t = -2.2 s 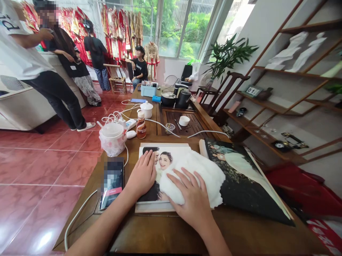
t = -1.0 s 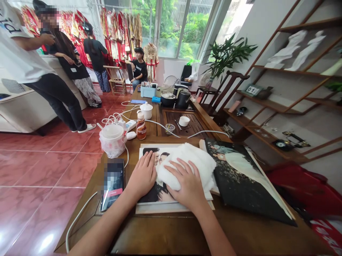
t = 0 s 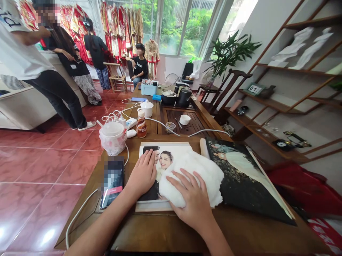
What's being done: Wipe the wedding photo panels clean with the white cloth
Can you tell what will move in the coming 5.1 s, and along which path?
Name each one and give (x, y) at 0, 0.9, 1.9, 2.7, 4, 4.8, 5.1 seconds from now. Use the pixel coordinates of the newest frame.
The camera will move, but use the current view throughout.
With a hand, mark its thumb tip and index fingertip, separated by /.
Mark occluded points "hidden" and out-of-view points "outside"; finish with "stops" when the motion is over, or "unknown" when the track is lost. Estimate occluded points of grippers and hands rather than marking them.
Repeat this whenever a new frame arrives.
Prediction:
white cloth: (193, 178) (189, 174) (186, 164) (187, 168) (188, 166) (190, 167) (197, 180)
right hand: (171, 198)/(167, 179) (169, 189)/(166, 172) (167, 177)/(165, 163) (167, 184)/(164, 168) (168, 179)/(166, 165) (170, 179)/(167, 164) (173, 194)/(170, 176)

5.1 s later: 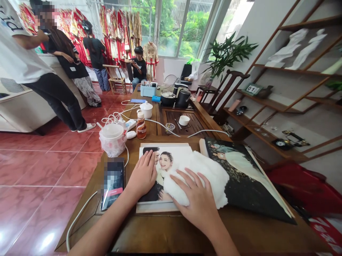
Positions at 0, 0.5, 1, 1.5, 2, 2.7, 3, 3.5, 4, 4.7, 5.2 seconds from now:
white cloth: (197, 180) (194, 162) (202, 180) (196, 162) (200, 178) (194, 175) (193, 173) (195, 171) (193, 163) (194, 170) (194, 172)
right hand: (173, 194)/(170, 176) (172, 169)/(172, 158) (179, 191)/(177, 176) (174, 169)/(174, 158) (178, 192)/(174, 176) (171, 188)/(169, 173) (172, 186)/(169, 171) (173, 184)/(171, 169) (172, 174)/(170, 161) (173, 183)/(171, 168) (172, 186)/(169, 170)

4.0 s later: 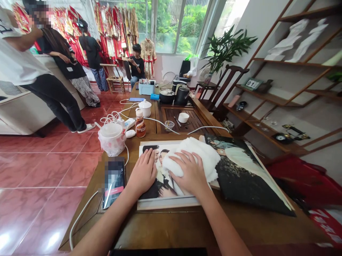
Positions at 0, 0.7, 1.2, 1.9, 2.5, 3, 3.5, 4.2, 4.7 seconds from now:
white cloth: (191, 159) (193, 166) (192, 168) (188, 161) (186, 159) (192, 174) (191, 162) (193, 159) (198, 174)
right hand: (171, 171)/(169, 158) (172, 179)/(170, 165) (171, 182)/(168, 167) (168, 174)/(166, 161) (166, 170)/(165, 158) (170, 188)/(167, 172) (169, 173)/(168, 160) (170, 167)/(171, 156) (175, 185)/(173, 171)

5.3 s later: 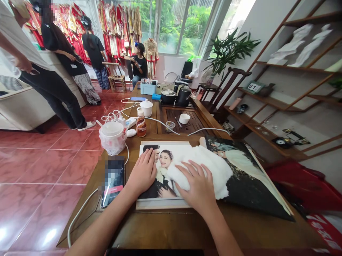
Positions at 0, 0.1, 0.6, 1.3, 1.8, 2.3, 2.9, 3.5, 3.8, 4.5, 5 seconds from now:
white cloth: (200, 171) (204, 179) (196, 160) (194, 167) (194, 174) (189, 162) (192, 166) (196, 173) (190, 162) (193, 165) (195, 171)
right hand: (177, 181)/(176, 167) (179, 189)/(177, 174) (175, 166)/(175, 156) (172, 179)/(170, 166) (170, 187)/(168, 172) (168, 172)/(167, 159) (170, 177)/(168, 164) (173, 185)/(171, 171) (169, 172)/(168, 160) (171, 176)/(170, 163) (172, 183)/(170, 169)

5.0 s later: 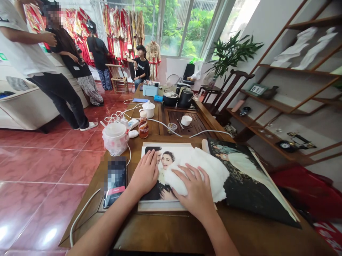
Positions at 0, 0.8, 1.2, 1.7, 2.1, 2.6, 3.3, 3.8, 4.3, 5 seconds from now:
white cloth: (198, 174) (195, 171) (196, 172) (200, 179) (195, 168) (203, 183) (198, 173) (196, 170) (202, 182) (196, 170)
right hand: (175, 186)/(172, 171) (174, 182)/(172, 168) (174, 182)/(172, 168) (175, 189)/(174, 175) (173, 176)/(172, 164) (176, 193)/(175, 177) (174, 183)/(174, 169) (174, 179)/(172, 166) (175, 192)/(175, 177) (174, 179)/(173, 166)

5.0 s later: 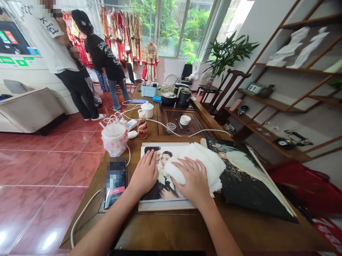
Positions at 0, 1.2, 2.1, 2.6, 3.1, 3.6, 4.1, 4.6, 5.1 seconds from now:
white cloth: (195, 167) (200, 176) (199, 177) (189, 180) (198, 171) (206, 168) (189, 177) (192, 172) (196, 170)
right hand: (174, 177)/(172, 164) (177, 190)/(174, 175) (178, 191)/(175, 176) (170, 201)/(165, 183) (178, 185)/(175, 172) (184, 176)/(183, 166) (169, 196)/(164, 180) (173, 190)/(169, 176) (176, 186)/(173, 172)

